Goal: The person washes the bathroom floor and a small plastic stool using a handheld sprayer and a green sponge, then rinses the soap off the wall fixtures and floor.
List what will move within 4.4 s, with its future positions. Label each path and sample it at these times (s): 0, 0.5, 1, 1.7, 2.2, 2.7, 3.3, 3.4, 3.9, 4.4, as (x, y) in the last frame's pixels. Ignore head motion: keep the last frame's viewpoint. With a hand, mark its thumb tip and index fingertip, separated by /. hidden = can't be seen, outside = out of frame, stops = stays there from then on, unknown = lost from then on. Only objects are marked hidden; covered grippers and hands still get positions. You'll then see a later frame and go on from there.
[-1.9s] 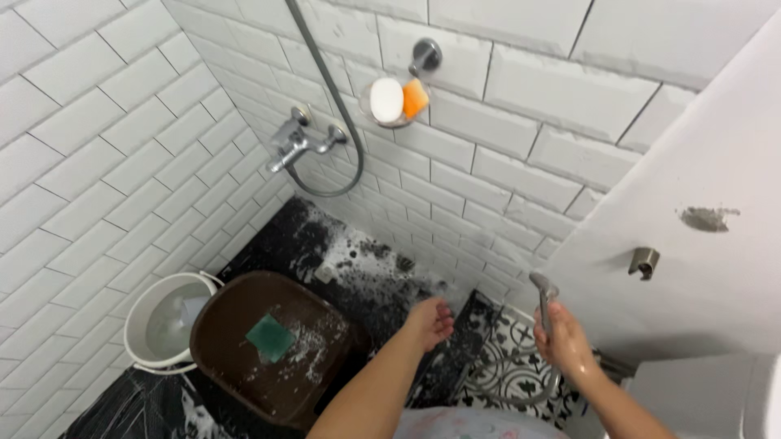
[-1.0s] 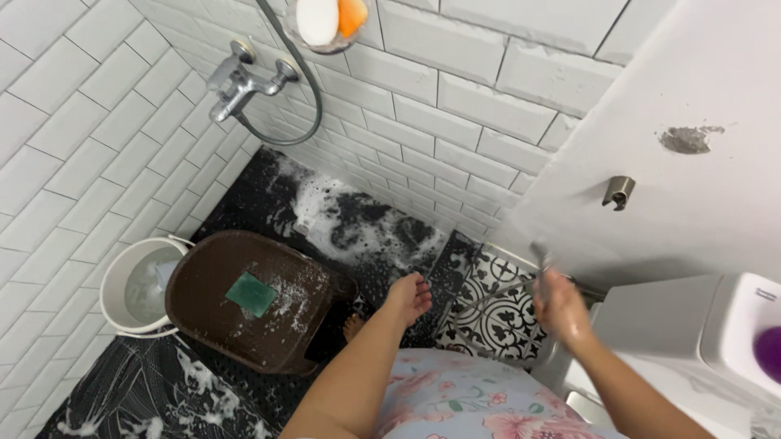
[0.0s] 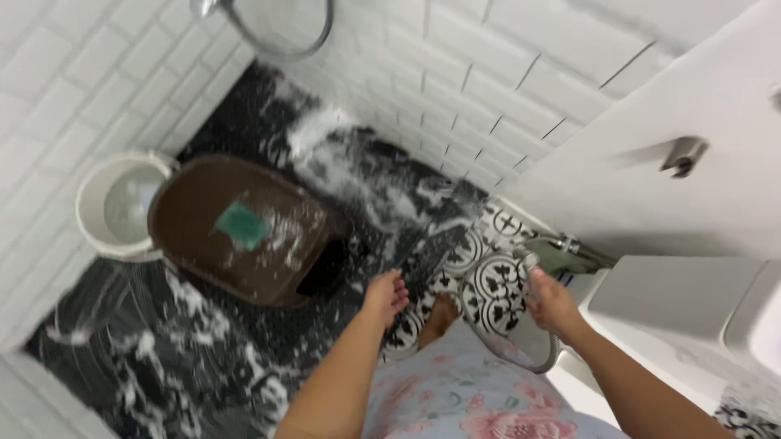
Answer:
metal handheld bidet sprayer: (533, 272) (479, 318) (436, 323) (354, 373) outside outside outside outside outside outside
left hand: (396, 272)/(398, 276) (358, 361)/(364, 363) (331, 408)/(335, 406) outside outside outside outside outside outside outside
right hand: (536, 272)/(525, 287) (482, 318)/(488, 334) (435, 324)/(445, 341) (353, 379)/(370, 378) outside outside outside outside outside outside

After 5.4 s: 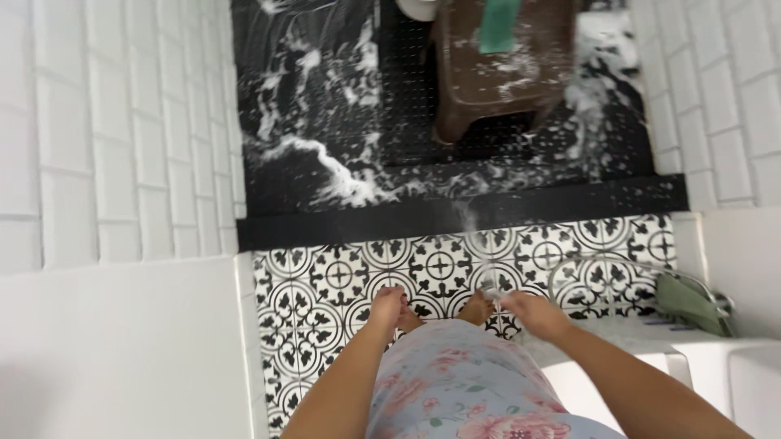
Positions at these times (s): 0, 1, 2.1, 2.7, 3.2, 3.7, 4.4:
metal handheld bidet sprayer: (498, 295) (595, 342) outside outside outside outside outside
left hand: (401, 288)/(402, 290) (459, 283)/(457, 288) (667, 277)/(656, 276) outside outside outside outside
right hand: (502, 303)/(509, 307) (596, 347)/(589, 351) outside outside outside outside outside

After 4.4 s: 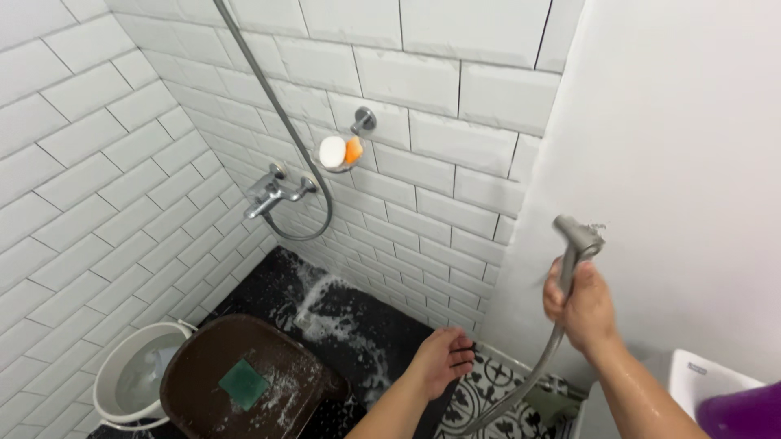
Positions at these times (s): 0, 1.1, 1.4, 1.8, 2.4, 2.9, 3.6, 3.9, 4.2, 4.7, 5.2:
metal handheld bidet sprayer: (574, 254) (650, 144) (667, 127) (624, 97) (471, 117) (452, 88) (410, 86) (400, 88) (398, 90) (433, 101) (364, 95)
left hand: (455, 330)/(461, 335) (531, 220)/(529, 220) (525, 193)/(523, 193) (498, 182)/(498, 181) (425, 196)/(428, 198) (402, 181)/(404, 182) (386, 159)/(388, 159) (371, 165)/(375, 166) (363, 164)/(369, 165) (373, 173)/(379, 173) (360, 170)/(362, 167)
right hand: (594, 267)/(557, 276) (694, 159)/(607, 170) (712, 149)/(612, 149) (668, 117)/(581, 121) (494, 118)/(460, 141) (470, 96)/(435, 120) (429, 87)/(400, 118) (418, 94)/(392, 119) (412, 98)/(390, 122) (451, 105)/(423, 126) (384, 106)/(357, 127)

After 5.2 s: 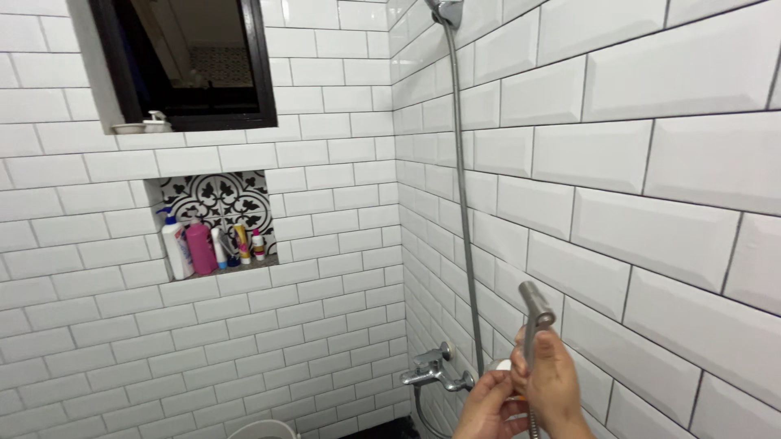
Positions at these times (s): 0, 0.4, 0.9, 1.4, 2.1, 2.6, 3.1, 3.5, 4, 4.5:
metal handheld bidet sprayer: (535, 317) (515, 326) (494, 326) (479, 333) (445, 411) (472, 434) outside outside outside outside
left hand: (510, 379)/(513, 377) (490, 384)/(493, 382) (475, 385)/(479, 383) (465, 396)/(475, 396) outside outside outside outside outside outside
right hand: (551, 335)/(519, 340) (528, 342)/(499, 350) (504, 338)/(480, 348) (488, 345)/(468, 359) (450, 417)/(445, 436) outside outside outside outside outside

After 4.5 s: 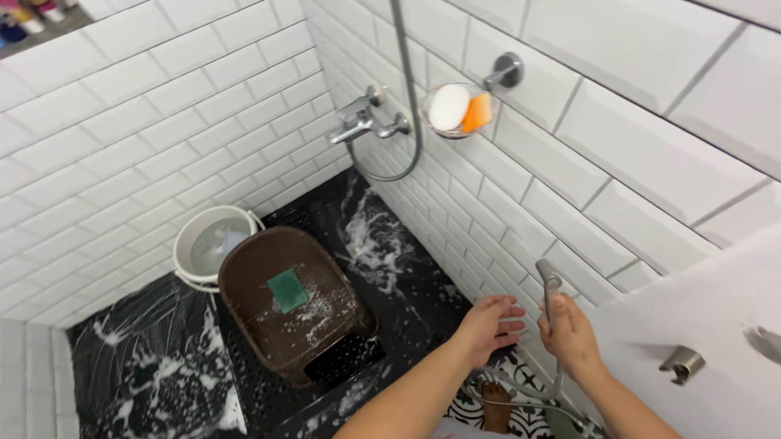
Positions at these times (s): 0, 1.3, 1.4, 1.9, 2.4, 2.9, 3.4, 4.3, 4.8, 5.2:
metal handheld bidet sprayer: (549, 285) (605, 324) (592, 337) (587, 360) (570, 375) (598, 371) (555, 358) (575, 334) (550, 288) (540, 253)
left hand: (507, 301)/(515, 300) (505, 372)/(508, 374) (507, 373)/(510, 376) (507, 378)/(509, 381) (501, 377)/(503, 380) (502, 373)/(508, 375) (492, 360)/(499, 362) (499, 341)/(507, 341) (480, 301)/(489, 299) (454, 299)/(464, 297)
right hand: (562, 293)/(546, 308) (618, 342)/(590, 346) (606, 354)/(583, 359) (599, 372)/(576, 379) (581, 386)/(563, 398) (598, 383)/(579, 395) (564, 375)/(543, 386) (591, 352)/(572, 362) (554, 305)/(541, 310) (550, 280)/(526, 280)

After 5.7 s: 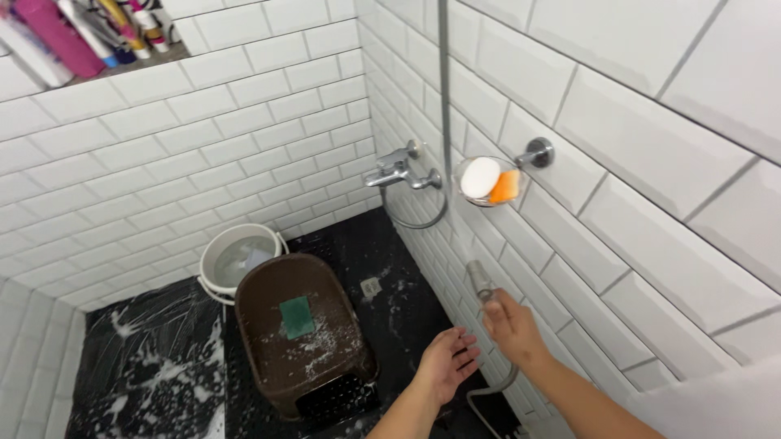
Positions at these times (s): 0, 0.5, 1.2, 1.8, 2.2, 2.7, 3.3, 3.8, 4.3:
metal handheld bidet sprayer: (484, 289) (470, 280) (453, 232) (432, 305) (415, 297) (391, 321) (396, 339) (523, 342) (549, 394)
left hand: (454, 331)/(464, 332) (442, 320)/(450, 317) (431, 293)/(440, 290) (411, 327)/(421, 325) (395, 363)/(405, 362) (383, 378)/(392, 375) (402, 369)/(409, 366) (455, 380)/(462, 379) (471, 419)/(473, 420)
right hand: (492, 302)/(491, 317) (477, 293)/(471, 304) (462, 241)/(455, 256) (440, 310)/(443, 321) (418, 314)/(418, 329) (398, 336)/(397, 350) (406, 353)/(409, 351) (529, 352)/(525, 368) (555, 405)/(552, 427)

